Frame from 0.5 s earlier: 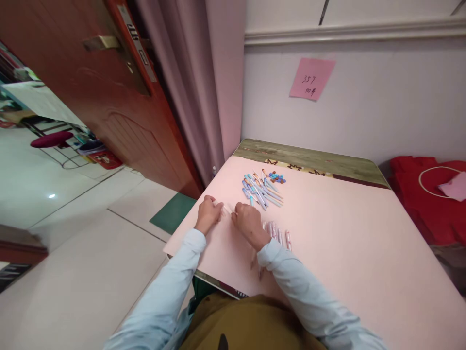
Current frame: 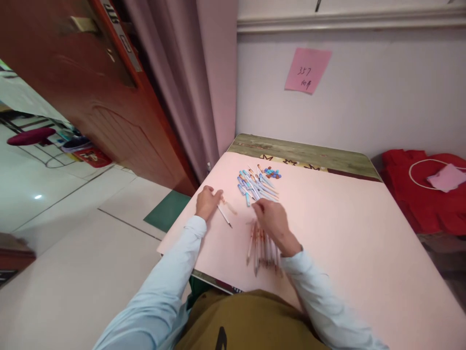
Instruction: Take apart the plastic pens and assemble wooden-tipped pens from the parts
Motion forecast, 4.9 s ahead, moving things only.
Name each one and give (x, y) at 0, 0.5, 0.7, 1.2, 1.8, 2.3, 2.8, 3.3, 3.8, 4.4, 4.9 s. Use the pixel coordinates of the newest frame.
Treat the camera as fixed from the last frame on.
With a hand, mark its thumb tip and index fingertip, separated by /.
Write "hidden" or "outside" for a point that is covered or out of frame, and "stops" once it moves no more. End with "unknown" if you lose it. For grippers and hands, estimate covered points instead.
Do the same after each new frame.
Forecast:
white pen refill: (224, 216) (218, 224) stops
pale pink plastic pen: (285, 242) (286, 247) (294, 231) (232, 209) (228, 213) (223, 208) (223, 209) (223, 206) (220, 206) (229, 206) (226, 213)
left hand: (221, 192)/(215, 192) (215, 197)/(212, 197) (218, 196)/(217, 196) (233, 204)/(240, 202) (226, 202)/(228, 203) (220, 197)/(221, 198) (218, 196)/(219, 196) (220, 194)/(220, 195) (211, 190)/(209, 192) (220, 198)/(215, 201) (222, 199)/(220, 208)
right hand: (255, 206)/(256, 210) (291, 243)/(293, 249) (293, 229)/(292, 234) (238, 214)/(235, 219) (230, 220)/(233, 228) (226, 214)/(231, 221) (227, 210)/(227, 222) (227, 210)/(227, 220) (231, 217)/(233, 221) (235, 216)/(239, 219) (230, 223)/(234, 223)

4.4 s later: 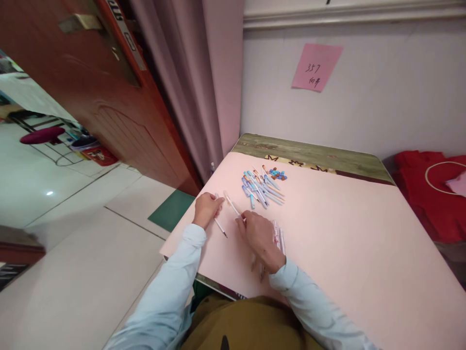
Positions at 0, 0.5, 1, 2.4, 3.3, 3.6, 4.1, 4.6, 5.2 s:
pale lavender plastic pen: hidden hidden hidden (276, 235) (247, 225) (240, 219) (236, 218) (225, 212) (233, 217)
left hand: (224, 200)/(220, 203) (226, 200)/(224, 210) (220, 202)/(215, 210) (232, 226)/(235, 229) (243, 209)/(242, 211) (234, 204)/(234, 208) (229, 203)/(231, 207) (224, 203)/(222, 207) (204, 200)/(203, 203)
right hand: (240, 219)/(243, 222) (235, 225)/(238, 225) (264, 226)/(270, 231) (277, 236)/(279, 241) (242, 226)/(242, 233) (236, 221)/(240, 226) (236, 210)/(232, 227) (228, 220)/(231, 227) (241, 224)/(245, 228)

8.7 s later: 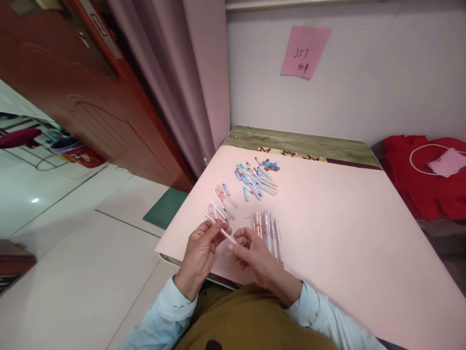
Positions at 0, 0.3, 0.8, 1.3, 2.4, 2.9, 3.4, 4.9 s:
pale pink plastic pen: (225, 233) (223, 233) (227, 231) (216, 225) (216, 215) (216, 215) (216, 215) hidden
translucent white plastic pen: hidden hidden hidden hidden hidden (278, 244) (278, 244) (272, 229)
left hand: (223, 223)/(220, 224) (220, 222)/(218, 223) (222, 219)/(220, 221) (207, 212)/(205, 215) (196, 200)/(192, 203) (203, 205)/(198, 209) (209, 208)/(206, 217) (258, 208)/(261, 208)
right hand: (231, 240)/(234, 242) (228, 241)/(232, 244) (231, 229)/(228, 245) (228, 234)/(231, 240) (249, 215)/(250, 219) (263, 195)/(263, 198) (275, 211)/(281, 219) (260, 205)/(262, 211)

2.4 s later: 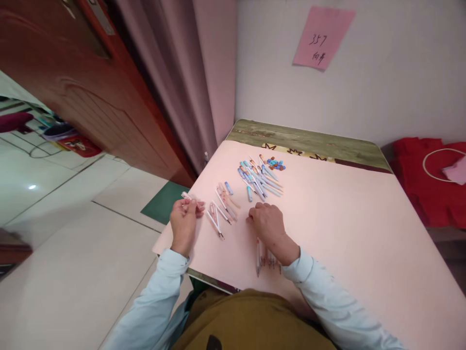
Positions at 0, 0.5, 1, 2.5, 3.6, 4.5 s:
translucent white plastic pen: hidden (283, 250) (283, 250) (280, 237) (244, 209) (228, 218)
left hand: (197, 200)/(192, 202) (204, 206)/(199, 208) (210, 209)/(207, 218) (265, 213)/(267, 212) (230, 207)/(231, 204) (222, 206)/(222, 207)
right hand: (253, 217)/(253, 222) (268, 197)/(267, 199) (281, 214)/(286, 223) (267, 209)/(269, 215) (243, 213)/(245, 220) (231, 213)/(228, 235)

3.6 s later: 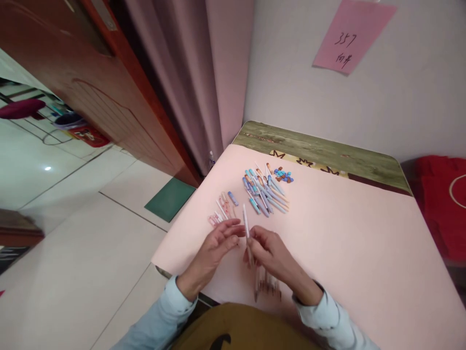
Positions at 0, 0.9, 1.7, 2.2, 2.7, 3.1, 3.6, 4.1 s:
translucent white plastic pen: (247, 231) (228, 246) (223, 238) (219, 235) (200, 235) (205, 241) (214, 252) (227, 264)
left hand: (233, 231)/(234, 224) (224, 229)/(224, 227) (219, 221)/(219, 219) (214, 220)/(214, 217) (195, 219)/(195, 219) (198, 219)/(196, 221) (206, 223)/(197, 221) (210, 226)/(206, 233)
right hand: (246, 236)/(247, 243) (234, 239)/(229, 259) (232, 243)/(236, 248) (233, 238)/(233, 252) (248, 220)/(250, 223) (244, 219)/(244, 218) (278, 246)/(285, 255) (271, 254)/(281, 263)

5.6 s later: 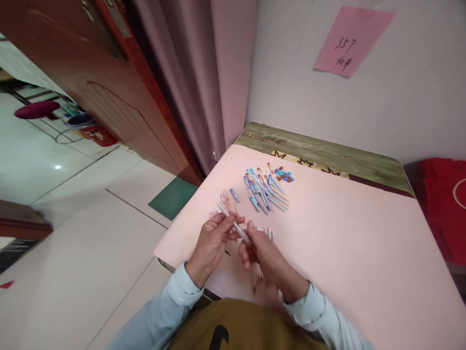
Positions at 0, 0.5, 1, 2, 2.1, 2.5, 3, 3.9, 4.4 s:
translucent pale plastic pen: hidden hidden hidden hidden hidden hidden (275, 261) (249, 243) (241, 237)
left hand: (235, 217)/(235, 217) (230, 214)/(231, 213) (226, 212)/(225, 210) (223, 232)/(212, 237) (225, 231)/(215, 235) (227, 230)/(218, 234) (227, 229)/(221, 234) (250, 233)/(255, 225) (239, 224)/(237, 223)
right hand: (243, 225)/(234, 241) (241, 224)/(239, 236) (237, 230)/(240, 230) (239, 225)/(244, 226) (240, 228)/(245, 229) (250, 221)/(254, 224) (273, 230)/(278, 236) (252, 240)/(243, 254) (248, 237)/(238, 251)

